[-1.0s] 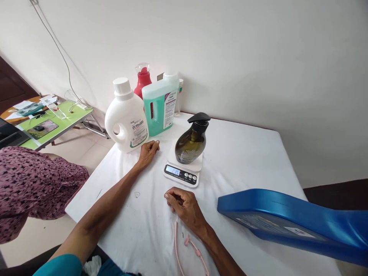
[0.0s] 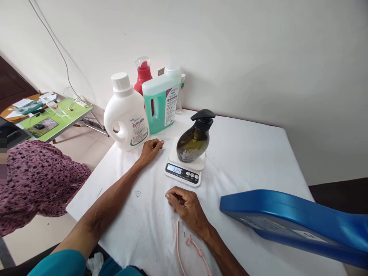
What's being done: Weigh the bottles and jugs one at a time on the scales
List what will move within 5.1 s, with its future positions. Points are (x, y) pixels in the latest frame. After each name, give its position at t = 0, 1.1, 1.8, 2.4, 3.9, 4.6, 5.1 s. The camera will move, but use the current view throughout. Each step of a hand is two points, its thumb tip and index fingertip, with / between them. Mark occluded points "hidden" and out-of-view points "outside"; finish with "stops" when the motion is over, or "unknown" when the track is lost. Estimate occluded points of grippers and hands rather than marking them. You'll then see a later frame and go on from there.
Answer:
dark green pump bottle: (193, 140) (193, 140) (196, 138) (157, 126) stops
blue oil bottle: (293, 224) (293, 224) (293, 224) (293, 224) (266, 175) (198, 134) (200, 133)
left hand: (164, 141)/(159, 151) (167, 138)/(163, 142) (209, 148)/(196, 128) (166, 130)/(156, 122) (284, 201)/(239, 169) (202, 140)/(186, 127) (164, 144)/(166, 145)

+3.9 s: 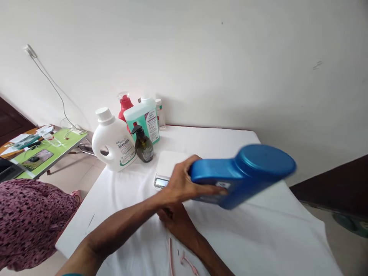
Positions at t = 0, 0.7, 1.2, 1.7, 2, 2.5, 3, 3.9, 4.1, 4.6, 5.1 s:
blue oil bottle: (236, 178) (176, 149) (179, 148) (179, 148) (179, 148) (179, 148) (179, 148) (181, 147) (182, 146) (141, 150) (128, 162)
left hand: (232, 196)/(204, 175) (174, 154)/(163, 144) (148, 161)/(152, 161) (148, 165)/(150, 166) (145, 169)/(147, 169) (143, 173)/(145, 173) (144, 173)/(145, 174) (174, 160)/(163, 140) (174, 156)/(169, 145) (138, 162)/(130, 151) (130, 167)/(123, 163)

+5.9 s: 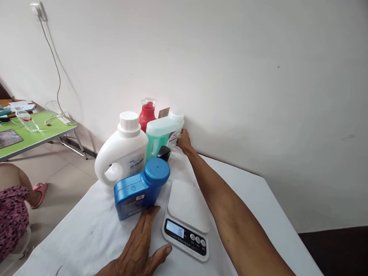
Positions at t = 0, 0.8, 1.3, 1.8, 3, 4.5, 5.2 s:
clear bottle with white cap: hidden (211, 146) (217, 180) (211, 189) (205, 183) (205, 183) (216, 184)
left hand: (160, 247)/(155, 210) (169, 250)/(163, 211) (167, 246)/(162, 209) (168, 245)/(163, 208) (153, 232)/(165, 209) (155, 231)/(159, 228) (159, 230)/(160, 230)

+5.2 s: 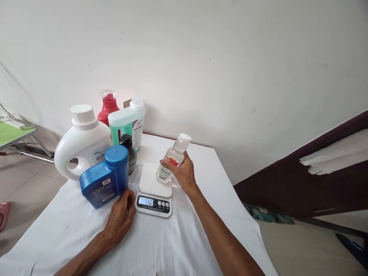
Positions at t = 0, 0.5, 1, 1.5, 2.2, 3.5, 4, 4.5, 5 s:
dark green pump bottle: (130, 154) (130, 154) (130, 154) (130, 154) (137, 143) (164, 162) stops
clear bottle with white cap: (174, 159) (186, 145) (194, 136) stops
left hand: (132, 205)/(133, 205) (133, 206)/(135, 205) (132, 209)/(135, 205) (131, 209)/(134, 205) (131, 210)/(134, 204) (135, 219)/(135, 191) (144, 226)/(134, 187) (142, 224)/(134, 188) (142, 223)/(135, 188)

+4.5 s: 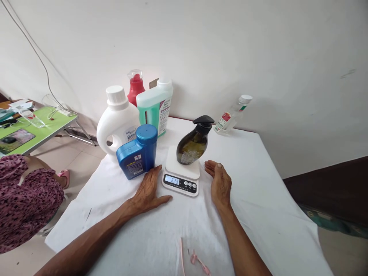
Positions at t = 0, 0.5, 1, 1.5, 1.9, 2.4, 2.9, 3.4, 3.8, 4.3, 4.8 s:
dark green pump bottle: (193, 144) (193, 144) (193, 144) (193, 144) (193, 144) (211, 141) (275, 123) (257, 118) (252, 119) stops
left hand: (169, 198)/(161, 167) (169, 198)/(161, 167) (168, 197)/(161, 167) (168, 196)/(161, 167) (166, 193)/(160, 166) (163, 189)/(159, 167) (163, 189)/(159, 168) (165, 192)/(161, 167) (167, 196)/(161, 168) (172, 199)/(164, 169) (172, 198)/(167, 169)
right hand: (220, 162)/(206, 162) (207, 167)/(207, 163) (202, 168)/(208, 161) (208, 164)/(211, 159) (183, 156)/(197, 135) (203, 146)/(215, 137) (259, 123)/(283, 121) (239, 121)/(260, 119) (237, 134)/(253, 130) (139, 162)/(140, 143) (131, 158)/(133, 148)

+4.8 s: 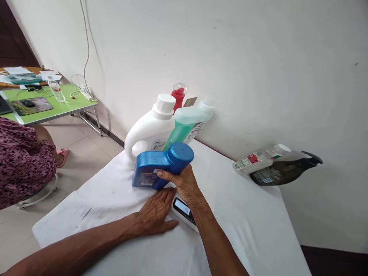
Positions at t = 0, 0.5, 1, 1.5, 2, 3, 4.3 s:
blue oil bottle: (160, 168) (227, 166) (228, 177) (221, 175) (221, 175) (221, 175) (216, 170)
left hand: (177, 224)/(180, 191) (175, 222)/(179, 188) (175, 221)/(179, 187) (173, 218)/(177, 185) (172, 191)/(170, 189) (174, 195)/(172, 191) (233, 183)/(222, 159)
right hand: (156, 171)/(159, 159) (216, 164)/(226, 156) (221, 176)/(228, 171) (253, 218)/(237, 225) (238, 227)/(226, 243) (236, 225)/(222, 238) (254, 230)/(231, 240)

